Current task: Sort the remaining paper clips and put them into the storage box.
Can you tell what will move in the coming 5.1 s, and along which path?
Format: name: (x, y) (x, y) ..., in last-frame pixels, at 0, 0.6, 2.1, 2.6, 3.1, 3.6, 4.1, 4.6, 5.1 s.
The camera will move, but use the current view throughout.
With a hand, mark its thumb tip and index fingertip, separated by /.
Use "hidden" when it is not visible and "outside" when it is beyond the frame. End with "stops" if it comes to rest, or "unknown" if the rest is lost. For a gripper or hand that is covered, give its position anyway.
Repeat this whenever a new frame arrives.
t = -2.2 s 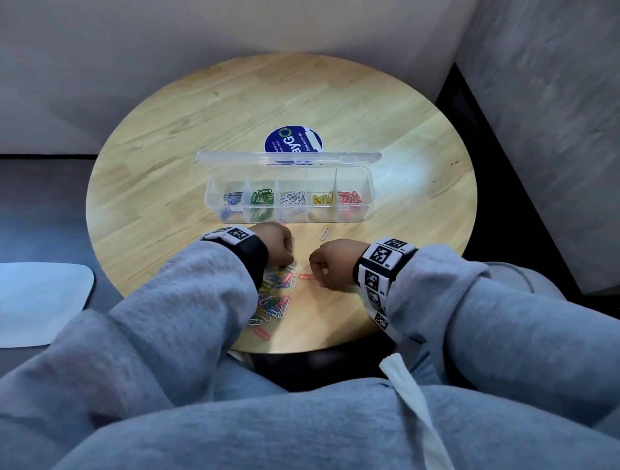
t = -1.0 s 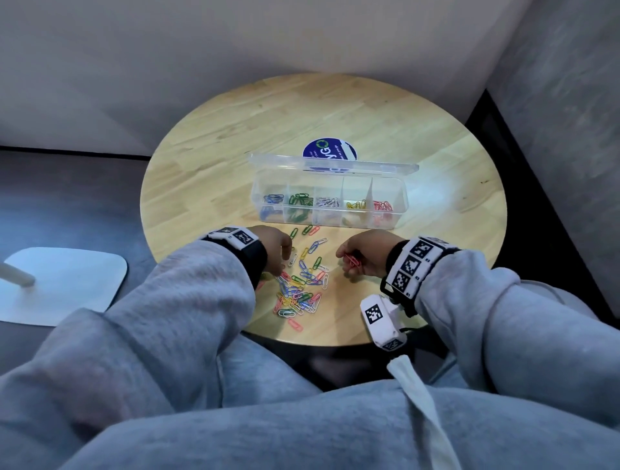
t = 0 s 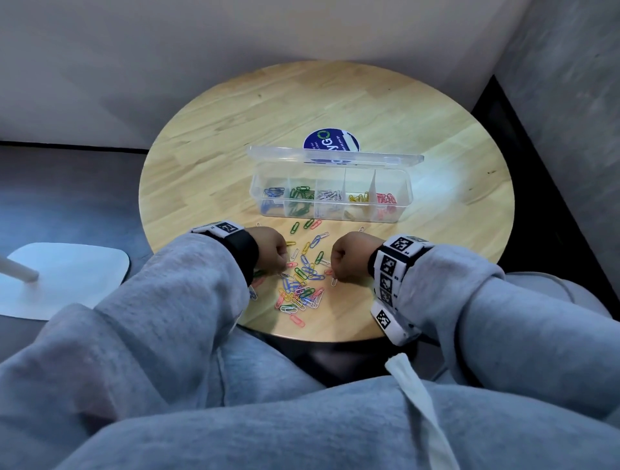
bunch of red paper clips: hidden (350, 258) (350, 265) (358, 251) (410, 200) (393, 191) (393, 191) hidden hidden
bunch of red paper clips: hidden hidden hidden (265, 239) (300, 213) (367, 184) hidden hidden hidden
left hand: (283, 264)/(281, 266) (279, 232)/(292, 226) (280, 263)/(273, 262) (281, 229)/(284, 225) (304, 198)/(321, 198) (369, 177)/(382, 174) (374, 184)/(385, 183) (318, 233)/(323, 227) (319, 248)/(316, 248)
right hand: (339, 267)/(339, 272) (340, 250)/(329, 241) (331, 264)/(336, 261) (350, 240)/(340, 238) (417, 200)/(399, 189) (419, 182)/(402, 181) (407, 203)/(403, 203) (371, 252)/(356, 236) (366, 258)/(356, 258)

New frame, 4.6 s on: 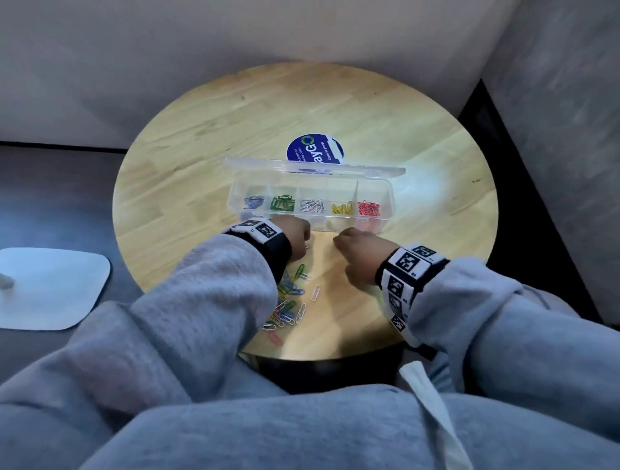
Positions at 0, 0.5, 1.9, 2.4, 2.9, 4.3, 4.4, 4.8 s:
bunch of white paper clips: hidden hidden hidden hidden (350, 299) (307, 290) (318, 296) (317, 309)
bunch of white paper clips: hidden hidden hidden (258, 267) (243, 272) hidden hidden hidden
left hand: (298, 245)/(305, 238) (300, 261)/(297, 260) (299, 278)/(296, 275) (283, 248)/(281, 245) (255, 251)/(254, 253) (273, 297)/(263, 289) (272, 295)/(265, 288) (269, 286)/(264, 283)
right hand: (352, 264)/(339, 247) (347, 271)/(338, 271) (325, 299)/(321, 294) (339, 297)/(340, 301) (339, 287)/(329, 297) (308, 299)/(300, 295) (307, 293)/(297, 292) (302, 301)/(298, 304)

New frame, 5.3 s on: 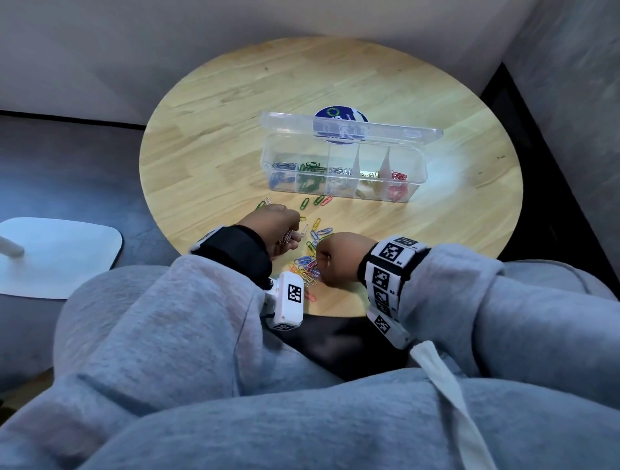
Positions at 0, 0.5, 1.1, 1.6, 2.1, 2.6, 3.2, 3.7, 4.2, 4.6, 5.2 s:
bunch of white paper clips: (327, 262) (342, 247) (360, 229) hidden hidden hidden hidden hidden hidden hidden (354, 228)
bunch of white paper clips: (287, 238) hidden hidden (249, 188) hidden hidden hidden hidden hidden (274, 202) (268, 196)
left hand: (293, 228)/(294, 224) (282, 191)/(275, 195) (275, 205)/(256, 204) (265, 190)/(260, 182) (262, 218)/(258, 220) (272, 275)/(246, 252) (269, 253)/(273, 250) (266, 261)/(270, 250) (272, 260)/(270, 254) (289, 197)/(289, 195) (276, 184)/(277, 186)
right hand: (325, 273)/(321, 270) (342, 266)/(345, 266) (348, 227)/(339, 228) (310, 229)/(305, 223) (323, 230)/(324, 233) (308, 232)/(308, 223) (327, 242)/(327, 239) (332, 241)/(332, 240) (339, 239)/(345, 236) (341, 229)/(345, 221) (342, 221)/(340, 224)

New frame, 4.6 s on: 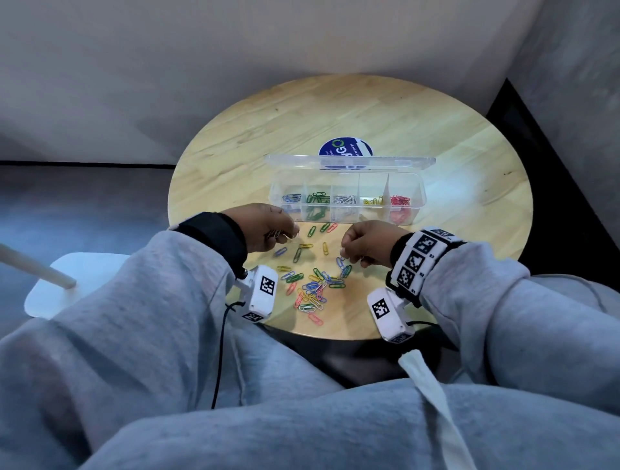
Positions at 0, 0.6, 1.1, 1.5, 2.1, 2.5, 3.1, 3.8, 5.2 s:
bunch of white paper clips: hidden (355, 254) (336, 264) (329, 272) hidden hidden (352, 276) hidden (388, 241)
bunch of white paper clips: (278, 235) (272, 230) (275, 235) hidden hidden hidden hidden hidden (303, 213)
left hand: (293, 229)/(291, 228) (279, 219)/(279, 221) (273, 229)/(293, 227) (304, 262)/(289, 256) (311, 312)/(319, 293) (306, 286)/(313, 279) (307, 262)/(303, 266) (310, 282)/(295, 275) (307, 206)/(310, 202)
right hand: (344, 255)/(346, 248) (344, 247)/(341, 251) (333, 278)/(330, 276) (329, 282)/(322, 283) (363, 260)/(370, 258) (369, 260)/(374, 256) (341, 271)/(342, 276) (330, 284)/(331, 285) (385, 229)/(375, 229)

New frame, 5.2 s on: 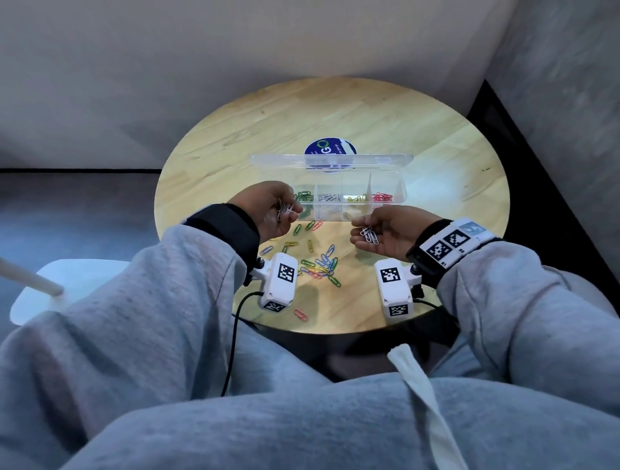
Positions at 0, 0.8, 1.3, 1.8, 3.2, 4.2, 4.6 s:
bunch of white paper clips: (369, 235) (341, 182) (329, 193) hidden hidden hidden hidden
bunch of white paper clips: (285, 210) (321, 180) (327, 193) hidden hidden hidden hidden
left hand: (289, 203)/(291, 199) (328, 159)/(329, 164) (320, 173)/(325, 176) (289, 257)/(296, 254) (282, 280)/(273, 272) (286, 257)/(279, 250) (268, 222)/(277, 217)
right hand: (367, 224)/(356, 224) (343, 179)/(341, 171) (346, 183)/(337, 173) (330, 248)/(314, 225) (351, 259)/(355, 260) (319, 275)/(321, 272) (324, 275)/(325, 272)

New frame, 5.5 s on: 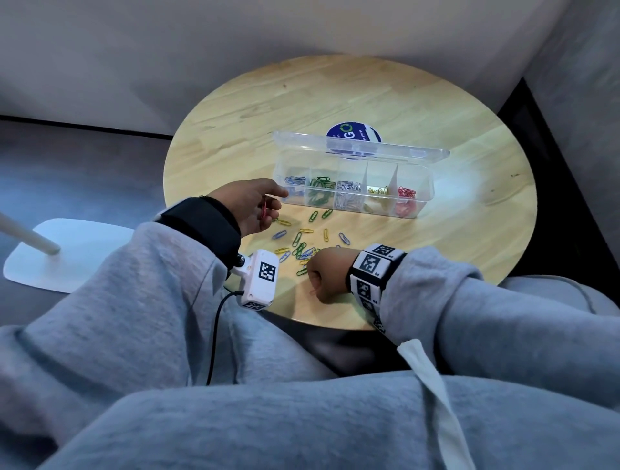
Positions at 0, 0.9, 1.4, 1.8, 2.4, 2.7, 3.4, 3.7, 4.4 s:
clear plastic storage box: (355, 178) (355, 178) (355, 178) (355, 178) (337, 181) (338, 181) (363, 182) stops
small bunch of red paper clips: (263, 210) (363, 244) (430, 195) (408, 194) hidden hidden hidden hidden hidden
left hand: (283, 194)/(286, 197) (397, 191)/(392, 200) (310, 189)/(308, 196) (283, 233)/(284, 226) (280, 244)/(283, 239) (274, 250)/(279, 248) (276, 233)/(277, 230) (261, 213)/(276, 214) (279, 228)/(286, 223)
right hand: (316, 290)/(319, 288) (369, 215)/(353, 238) (427, 192)/(417, 184) unknown

